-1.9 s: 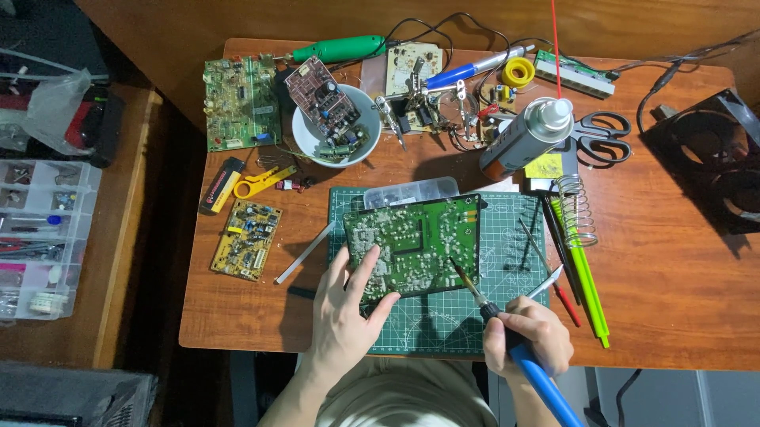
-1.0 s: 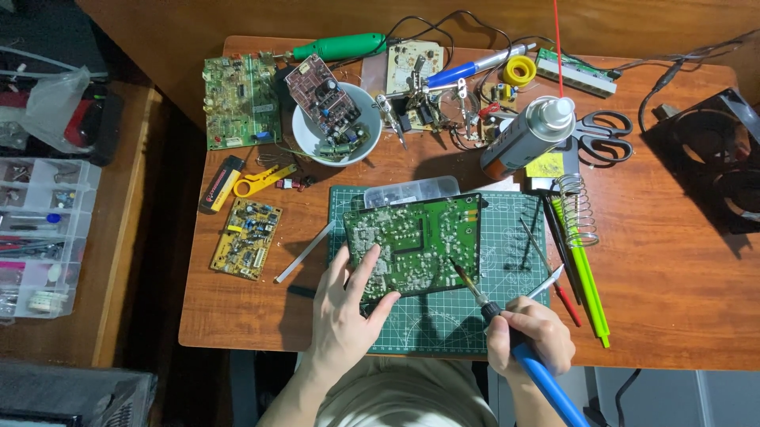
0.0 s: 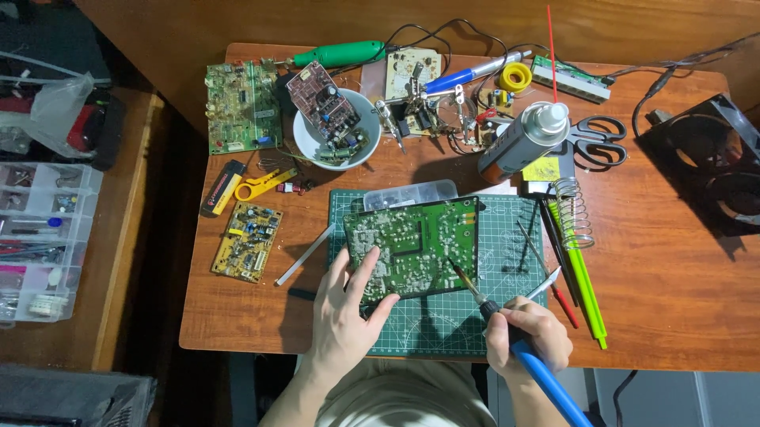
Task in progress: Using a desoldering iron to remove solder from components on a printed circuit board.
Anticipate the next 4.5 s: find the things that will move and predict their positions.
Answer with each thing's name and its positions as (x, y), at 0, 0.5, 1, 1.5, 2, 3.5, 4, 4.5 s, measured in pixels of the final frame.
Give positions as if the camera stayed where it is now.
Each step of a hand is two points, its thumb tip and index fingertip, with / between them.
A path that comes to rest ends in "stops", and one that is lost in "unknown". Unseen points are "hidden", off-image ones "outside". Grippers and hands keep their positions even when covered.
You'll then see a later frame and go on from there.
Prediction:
blue-handled soldering iron: (520, 346) (517, 347) (520, 349) (517, 353) (513, 349) (504, 351) (510, 355) (512, 353)
right hand: (500, 312)/(504, 320) (495, 315)/(504, 323) (497, 318)/(505, 324) (494, 325)/(500, 328) (488, 320)/(495, 325) (480, 320)/(485, 326) (489, 325)/(494, 331) (489, 321)/(494, 327)

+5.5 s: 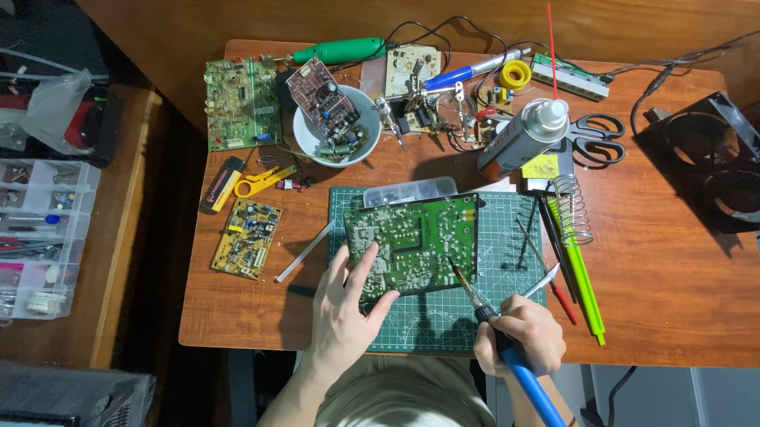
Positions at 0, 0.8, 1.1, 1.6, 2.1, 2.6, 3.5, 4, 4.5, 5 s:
blue-handled soldering iron: (508, 350) (513, 351) (528, 348) (520, 343) (521, 344) (524, 347) (533, 350) (527, 346) (525, 341) (523, 339)
right hand: (483, 320)/(490, 324) (492, 322)/(499, 323) (515, 313)/(516, 320) (501, 310)/(504, 318) (503, 313)/(507, 320) (506, 314)/(508, 321) (517, 318)/(518, 323) (509, 308)/(512, 321) (505, 306)/(507, 313) (502, 305)/(506, 312)

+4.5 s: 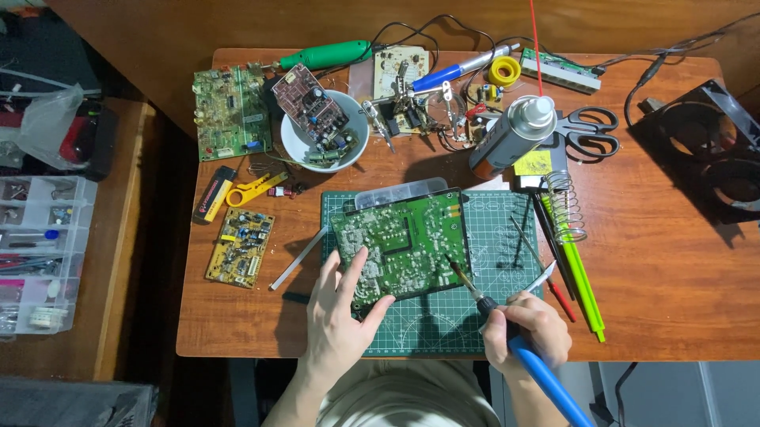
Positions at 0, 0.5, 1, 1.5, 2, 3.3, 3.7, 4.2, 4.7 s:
blue-handled soldering iron: (518, 343) (516, 341) (517, 341) (519, 343) (519, 344) (526, 347) (536, 353) (524, 347) (526, 348)
right hand: (497, 308)/(500, 315) (495, 307)/(499, 314) (496, 308)/(500, 315) (501, 309)/(502, 318) (501, 312)/(502, 318) (505, 312)/(507, 319) (521, 321)/(524, 322) (506, 314)/(508, 324) (506, 314)/(506, 322)

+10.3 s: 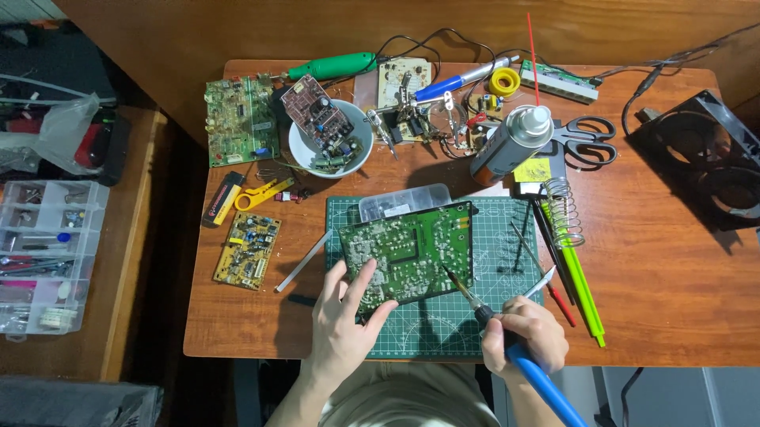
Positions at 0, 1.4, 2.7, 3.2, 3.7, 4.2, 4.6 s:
blue-handled soldering iron: (514, 350) (517, 357) (512, 348) (517, 352) (535, 360) (544, 356) (550, 354)
right hand: (494, 316)/(496, 328) (495, 326)/(498, 335) (491, 317)/(493, 329) (497, 323)/(497, 332) (515, 327)/(517, 331) (521, 317)/(525, 330) (521, 312)/(529, 331)

